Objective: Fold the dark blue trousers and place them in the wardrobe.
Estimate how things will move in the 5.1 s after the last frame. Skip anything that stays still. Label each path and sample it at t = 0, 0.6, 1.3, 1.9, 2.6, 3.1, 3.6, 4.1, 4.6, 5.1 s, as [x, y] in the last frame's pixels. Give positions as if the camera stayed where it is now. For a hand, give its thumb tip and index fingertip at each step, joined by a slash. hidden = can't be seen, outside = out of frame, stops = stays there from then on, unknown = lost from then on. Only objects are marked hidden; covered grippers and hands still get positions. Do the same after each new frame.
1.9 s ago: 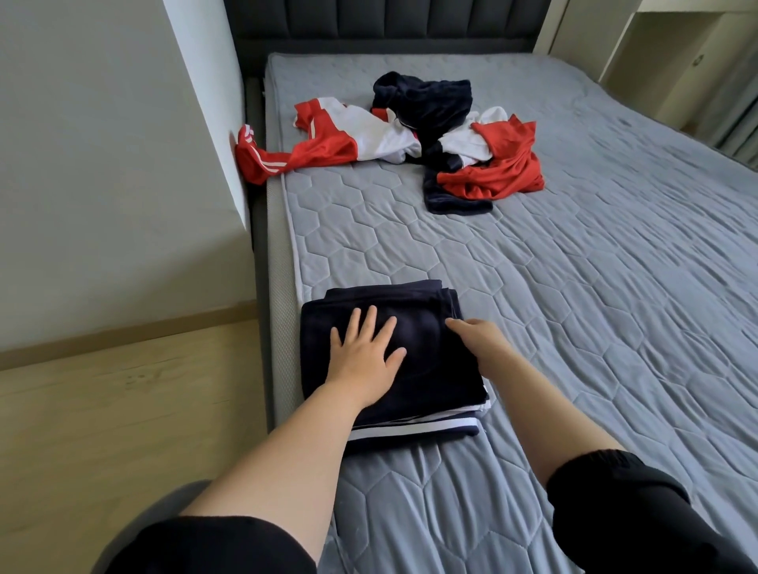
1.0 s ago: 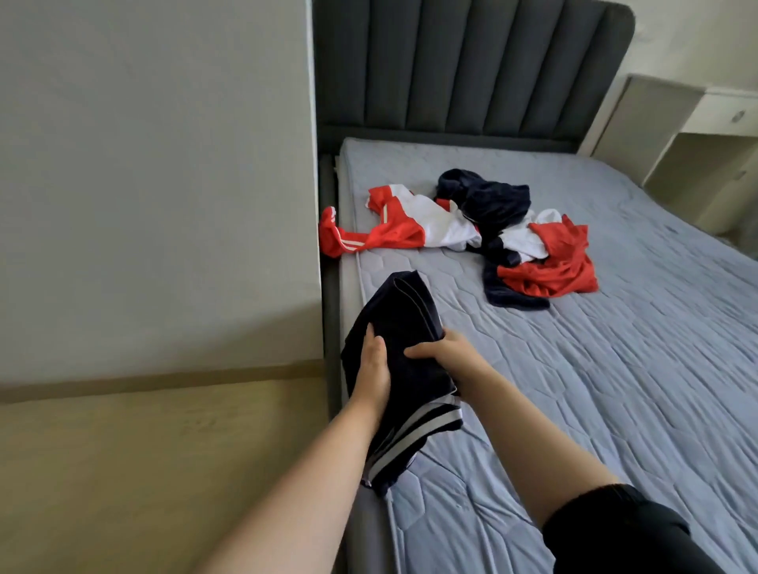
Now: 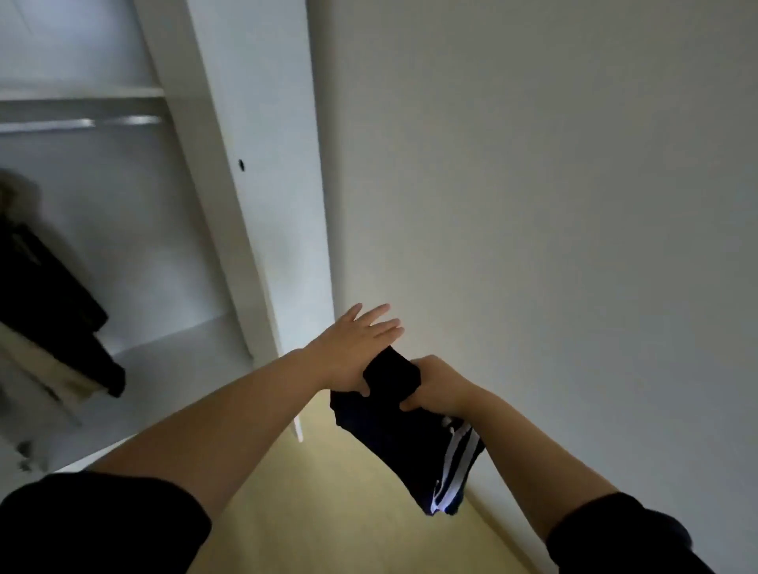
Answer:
dark blue trousers with white stripes: [403, 428] outside outside outside outside outside outside hidden hidden hidden
left hand: [370, 389]/[399, 324] outside outside outside outside outside outside [124, 83]/[121, 26] [408, 213]/[441, 153] [711, 353]/outside
right hand: [402, 406]/[401, 394] [13, 270]/[9, 251] outside outside outside outside outside [155, 82]/[165, 46] [440, 230]/[484, 194] outside

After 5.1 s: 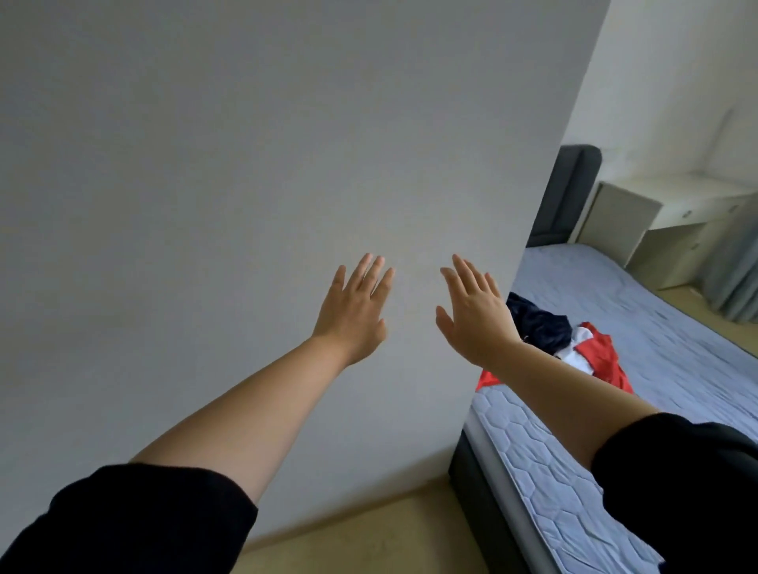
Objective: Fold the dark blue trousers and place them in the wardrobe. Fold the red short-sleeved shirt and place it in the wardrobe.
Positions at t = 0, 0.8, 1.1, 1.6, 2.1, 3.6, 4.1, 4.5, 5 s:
red short-sleeved polo shirt: [604, 359] [604, 359] [604, 359] [604, 359] [604, 359] [620, 439] [570, 440] [579, 470] [571, 469]
left hand: [383, 311]/[387, 261] [427, 389]/[430, 353] [441, 413]/[440, 388] [514, 431]/[505, 406] [554, 452]/[541, 431] [530, 460]/[532, 456] [504, 446]/[507, 449] [533, 470]/[527, 461] [538, 464]/[534, 465]
right hand: [437, 301]/[445, 261] [455, 381]/[448, 352] [454, 410]/[451, 387] [534, 419]/[529, 396] [577, 424]/[578, 404] [573, 464]/[556, 443] [570, 397]/[565, 400] [559, 434]/[559, 437] [549, 452]/[546, 439]

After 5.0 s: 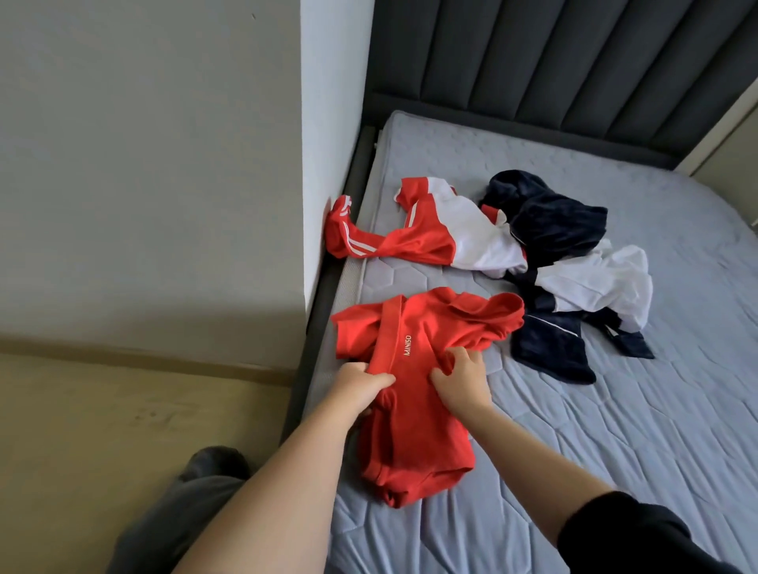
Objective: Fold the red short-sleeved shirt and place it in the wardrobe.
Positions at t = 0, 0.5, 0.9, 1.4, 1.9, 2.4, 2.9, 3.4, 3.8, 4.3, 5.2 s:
red short-sleeved polo shirt: [417, 385] [423, 385] [422, 393] [401, 325] [366, 256] [511, 227] [580, 233] [448, 392] [434, 381] [429, 404] [436, 390]
left hand: [393, 375]/[389, 376] [394, 426]/[417, 415] [374, 349]/[377, 302] [354, 222]/[350, 216] outside unknown
right hand: [435, 371]/[446, 351] [398, 363]/[405, 374] [433, 372]/[406, 368] [453, 214]/[410, 211] [633, 47]/[581, 53] unknown

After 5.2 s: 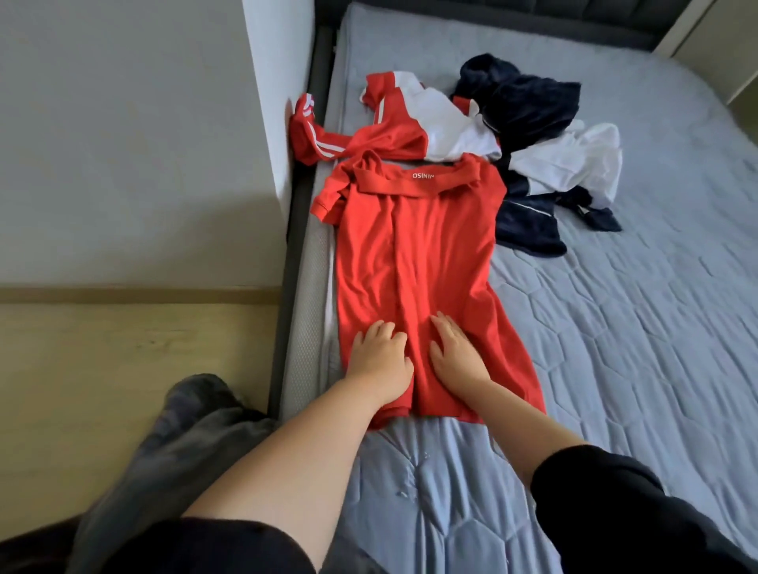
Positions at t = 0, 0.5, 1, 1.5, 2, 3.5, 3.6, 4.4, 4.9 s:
red short-sleeved polo shirt: [420, 284] [425, 284] [438, 296] [440, 300] [440, 308] [425, 300] [425, 301] [410, 299] [414, 292]
left hand: [409, 352]/[402, 331] [382, 374]/[402, 372] [348, 379]/[370, 381] [319, 369]/[338, 359] [316, 394]/[326, 384] [304, 393]/[279, 383] [300, 370]/[290, 372] [325, 249]/[334, 255] [326, 204]/[325, 207]
right hand: [432, 342]/[433, 315] [510, 399]/[493, 382] [550, 405]/[545, 405] [597, 424]/[605, 390] [535, 426]/[526, 419] [399, 374]/[424, 343] [400, 374]/[425, 346] [366, 273]/[405, 232] [359, 290]/[400, 242]

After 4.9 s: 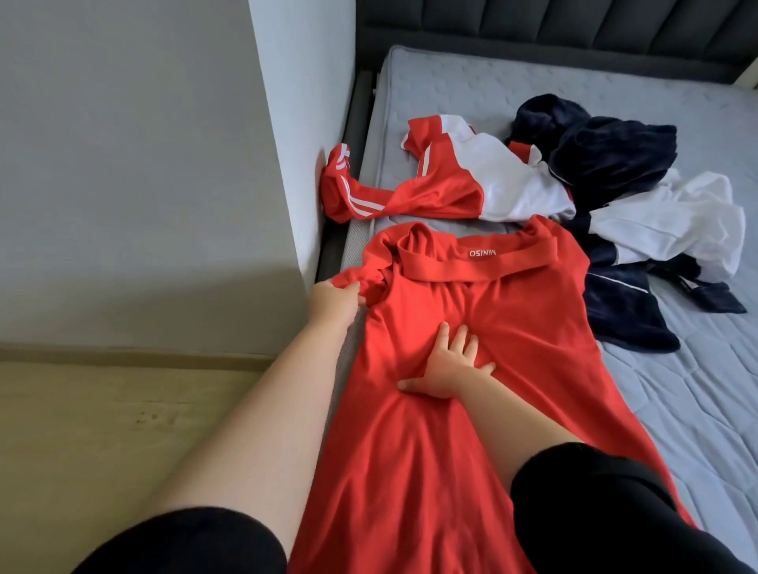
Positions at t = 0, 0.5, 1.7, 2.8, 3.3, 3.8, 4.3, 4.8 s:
red short-sleeved polo shirt: [468, 396] [461, 389] [453, 399] [491, 445] [499, 438] [490, 537] [487, 501] [486, 494]
left hand: [358, 279]/[357, 281] [244, 240]/[250, 244] [336, 343]/[341, 346] [416, 542]/[403, 466] outside outside [395, 554]/[395, 485] [333, 567]/outside
right hand: [394, 387]/[448, 321] [393, 386]/[448, 321] [393, 384]/[447, 320] outside/[466, 491] outside outside [563, 567]/[588, 507] [475, 529]/[489, 477]

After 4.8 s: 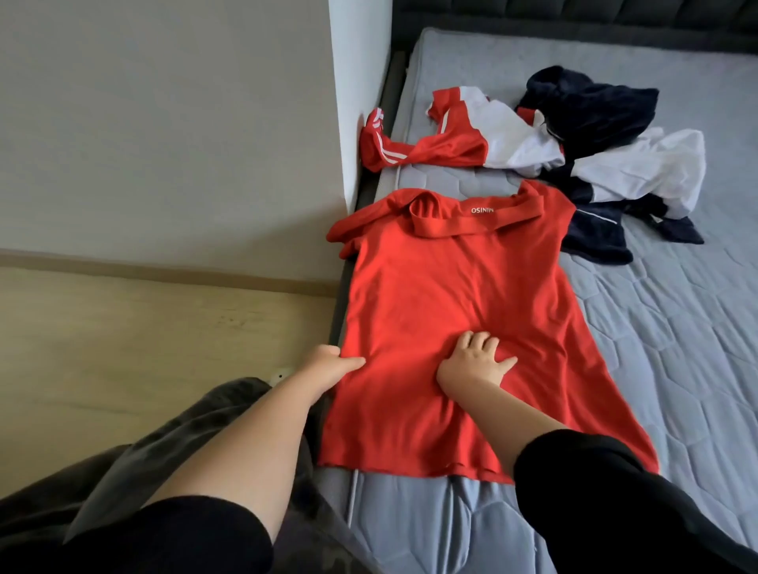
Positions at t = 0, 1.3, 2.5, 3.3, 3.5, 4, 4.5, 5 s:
red short-sleeved polo shirt: [464, 329] [464, 322] [472, 321] [467, 313] [472, 308] [444, 281] [441, 286] [456, 274]
left hand: [364, 360]/[356, 364] [447, 283]/[441, 254] [446, 282]/[440, 252] [433, 228]/[408, 214] [437, 228]/[433, 221] [357, 222]/[361, 210] [348, 235]/[346, 241] [412, 226]/[430, 214]
right hand: [457, 356]/[471, 332] [560, 245]/[552, 252] [592, 251]/[602, 253] [521, 225]/[551, 221] [527, 226]/[535, 217] [457, 224]/[462, 202] [406, 249]/[428, 228] [443, 224]/[439, 222]

